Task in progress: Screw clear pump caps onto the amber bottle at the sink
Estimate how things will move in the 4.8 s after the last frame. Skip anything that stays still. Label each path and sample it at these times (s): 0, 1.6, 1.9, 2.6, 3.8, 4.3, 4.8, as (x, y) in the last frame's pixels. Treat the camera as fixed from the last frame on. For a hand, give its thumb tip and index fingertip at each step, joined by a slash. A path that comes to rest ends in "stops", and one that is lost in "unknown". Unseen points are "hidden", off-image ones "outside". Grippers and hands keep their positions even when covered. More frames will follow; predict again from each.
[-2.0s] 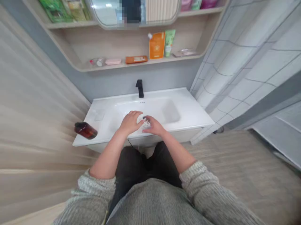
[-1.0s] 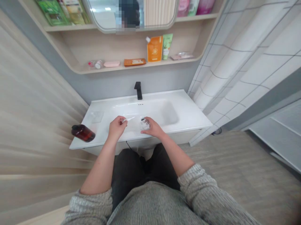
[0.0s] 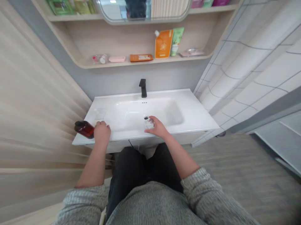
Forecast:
black screw cap: (78, 124) (78, 123) (77, 124) (78, 122) (78, 123) (78, 131) (77, 139)
left hand: (108, 126)/(106, 125) (81, 123)/(81, 121) (81, 122)/(77, 119) (84, 120)/(81, 119) (85, 120)/(79, 120) unknown

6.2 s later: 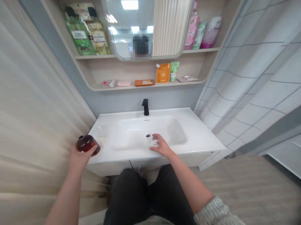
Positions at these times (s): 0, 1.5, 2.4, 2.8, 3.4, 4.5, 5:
small clear square bottle: (153, 142) (155, 135) stops
amber bottle: (88, 145) (143, 135) (142, 136) stops
left hand: (96, 145)/(86, 143) (144, 141)/(143, 131) (141, 140)/(143, 131) (140, 139)/(143, 130) stops
right hand: (150, 149)/(152, 137) (152, 141)/(153, 130) stops

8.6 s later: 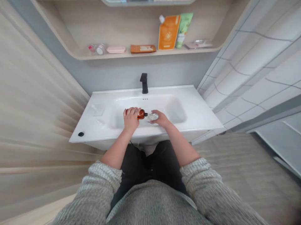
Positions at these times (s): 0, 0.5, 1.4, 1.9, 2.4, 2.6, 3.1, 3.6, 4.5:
left hand: (137, 117)/(141, 109) (137, 117)/(141, 109) (137, 117)/(141, 109) (137, 117)/(142, 109) (137, 117)/(142, 109) (137, 117)/(142, 109) (138, 117)/(142, 109) (138, 116)/(142, 109) (139, 116)/(132, 106)

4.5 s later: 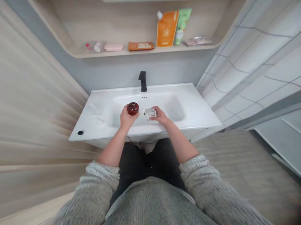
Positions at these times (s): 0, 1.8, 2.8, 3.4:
white pump cap with tube: (100, 121) (100, 121) hidden (133, 109)
amber bottle: (133, 109) (86, 121) stops

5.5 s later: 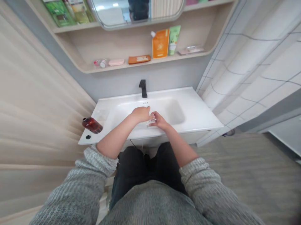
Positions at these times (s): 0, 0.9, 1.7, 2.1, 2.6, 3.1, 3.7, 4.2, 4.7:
small clear square bottle: (152, 119) (152, 120) (151, 120) (151, 119) (172, 111) (192, 103) (197, 105) (194, 105) (194, 105)
white pump cap with tube: (150, 114) (152, 116) (151, 116) (151, 116) (174, 108) (194, 100) (199, 102) stops
left hand: (152, 118)/(150, 113) (152, 118)/(150, 116) (150, 119)/(149, 118) (143, 116)/(143, 112) (138, 124)/(137, 122) (137, 124)/(138, 124) (136, 124)/(136, 124) (120, 109)/(121, 106) (113, 105)/(111, 106)

